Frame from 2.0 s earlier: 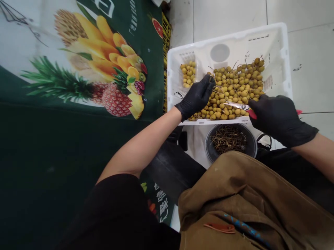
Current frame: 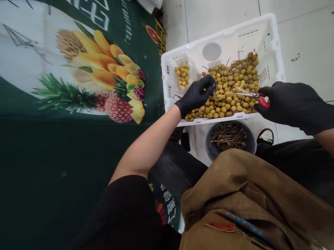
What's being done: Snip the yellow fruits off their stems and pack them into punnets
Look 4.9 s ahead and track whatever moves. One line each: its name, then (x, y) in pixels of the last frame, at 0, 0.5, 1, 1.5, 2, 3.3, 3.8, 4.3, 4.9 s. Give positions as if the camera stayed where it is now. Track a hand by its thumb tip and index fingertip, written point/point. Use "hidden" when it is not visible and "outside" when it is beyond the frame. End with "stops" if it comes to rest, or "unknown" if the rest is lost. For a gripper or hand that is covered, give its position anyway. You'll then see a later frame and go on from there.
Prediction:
red-handled scissors: (260, 98) (247, 106) (247, 107) (246, 108) (241, 105) (261, 105) (258, 107) (252, 99) (246, 107)
branched sprig with yellow fruits: hidden hidden hidden hidden hidden hidden (199, 106) (207, 91) (212, 92)
left hand: (218, 86)/(217, 89) (221, 86)/(219, 89) (223, 87)/(219, 90) (218, 75)/(211, 85) (212, 70)/(210, 80) (201, 119)/(200, 118) (194, 108)/(198, 109) (202, 91)/(203, 94) (205, 91)/(208, 94)
right hand: (259, 103)/(260, 100) (250, 106)/(250, 103) (252, 109)/(250, 106) (254, 111)/(254, 111) (249, 110)/(249, 111) (256, 107)/(256, 100) (255, 108)/(256, 105) (254, 102)/(253, 98) (252, 113)/(253, 114)

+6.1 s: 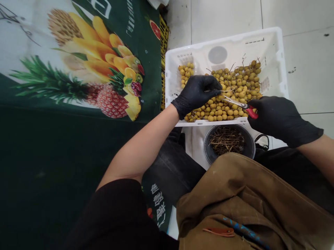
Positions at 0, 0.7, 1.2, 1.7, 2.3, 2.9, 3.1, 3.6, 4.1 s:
red-handled scissors: (249, 109) (245, 109) (247, 103) (280, 97) (277, 98) (286, 90) (283, 88) (279, 84) (288, 83)
branched sprig with yellow fruits: (224, 91) (224, 91) (227, 87) (232, 126) hidden hidden hidden hidden hidden
left hand: (220, 94)/(219, 91) (222, 90)/(221, 91) (229, 86)/(221, 90) (229, 122)/(228, 121) (231, 107)/(233, 107) unknown
right hand: (253, 115)/(253, 115) (250, 113)/(250, 115) (251, 106)/(251, 104) (281, 100)/(285, 108) (276, 102)/(278, 107) (281, 96)/(285, 99) (280, 94)/(281, 94) (277, 91)/(278, 87) (287, 88)/(287, 90)

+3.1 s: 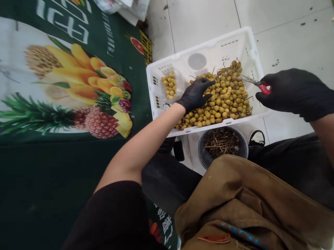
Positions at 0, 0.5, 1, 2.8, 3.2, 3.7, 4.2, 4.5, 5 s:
red-handled scissors: (261, 85) (258, 82) (266, 80) (263, 68) (244, 88) (249, 90) (269, 75) (267, 74) (254, 82)
thin bare stem: hidden hidden hidden hidden (203, 67) (212, 125) hidden hidden hidden
left hand: (210, 97)/(215, 88) (208, 101)/(210, 102) (233, 96)/(235, 93) (215, 77)/(217, 76) (204, 79)/(202, 79) (209, 123)/(212, 124) (230, 75)/(228, 71) (226, 74)/(226, 75) (224, 62)/(216, 66)
right hand: (259, 92)/(262, 91) (256, 89)/(259, 85) (265, 86)/(267, 86) (250, 86)/(252, 68) (245, 100)/(240, 83) (250, 101)/(249, 90) (265, 86)/(265, 69) (265, 84)/(265, 70) (252, 94)/(250, 81)

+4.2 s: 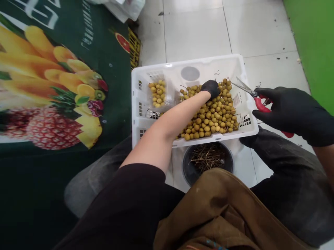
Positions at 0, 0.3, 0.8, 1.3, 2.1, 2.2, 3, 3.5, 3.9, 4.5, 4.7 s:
red-handled scissors: (258, 99) (256, 97) (245, 103) (228, 110) (230, 113) (236, 109) (236, 118) (245, 112) (265, 101) (260, 102) (251, 104)
stem with a yellow fruit: hidden hidden (214, 86) (199, 96) (200, 99) (200, 100) (208, 112) hidden hidden hidden hidden
small fruit stem: hidden hidden hidden hidden hidden hidden hidden hidden hidden (228, 78) (229, 87)
left hand: (221, 91)/(220, 87) (218, 89)/(217, 89) (219, 81)/(212, 83) (208, 87)/(197, 90) (203, 95)/(194, 97) (202, 98)/(194, 100) (207, 117)/(202, 115) (203, 115)/(205, 116) (216, 133)/(217, 130) (226, 83)/(227, 83) (227, 89)/(224, 88)
right hand: (255, 108)/(255, 93) (255, 106)/(254, 93) (243, 113)/(240, 100) (236, 116)/(227, 105) (230, 119)/(230, 113) (235, 118)/(231, 109) (239, 125)/(241, 122) (245, 122)/(242, 114) (265, 115)/(265, 109) (261, 110)/(259, 104) (254, 111)/(250, 103)

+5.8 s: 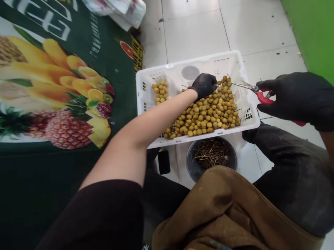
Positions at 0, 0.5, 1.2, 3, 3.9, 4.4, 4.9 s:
red-handled scissors: (259, 92) (257, 95) (257, 95) (256, 92) (254, 99) (229, 106) (239, 107)
bunch of brown twigs: hidden hidden hidden hidden (198, 87) (203, 90) (175, 83)
left hand: (215, 91)/(216, 88) (217, 86)/(216, 83) (221, 84)/(220, 85) (237, 112)/(234, 110) (209, 88)/(203, 92) (213, 91)/(208, 91) (194, 95)/(192, 97)
right hand: (255, 105)/(254, 96) (254, 105)/(250, 92) (252, 105)/(249, 94) (256, 102)/(253, 95) (253, 111)/(250, 101) (231, 117)/(228, 113) (238, 115)/(242, 115)

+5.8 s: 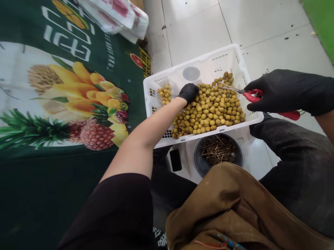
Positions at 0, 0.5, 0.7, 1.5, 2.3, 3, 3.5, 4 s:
red-handled scissors: (247, 94) (243, 97) (244, 94) (257, 79) (253, 88) (238, 102) (245, 99) (268, 84)
left hand: (197, 94)/(198, 94) (192, 93)/(195, 92) (190, 89)/(192, 89) (209, 145)/(211, 148) (219, 87)/(217, 90) (213, 97)/(212, 101) (211, 135)/(212, 133) (221, 78)/(224, 71)
right hand: (248, 106)/(252, 107) (244, 108)/(246, 107) (244, 104)/(243, 99) (254, 87)/(259, 78) (253, 99)/(253, 90) (251, 104)/(245, 104) (248, 104)/(249, 103) (259, 95)/(268, 94)

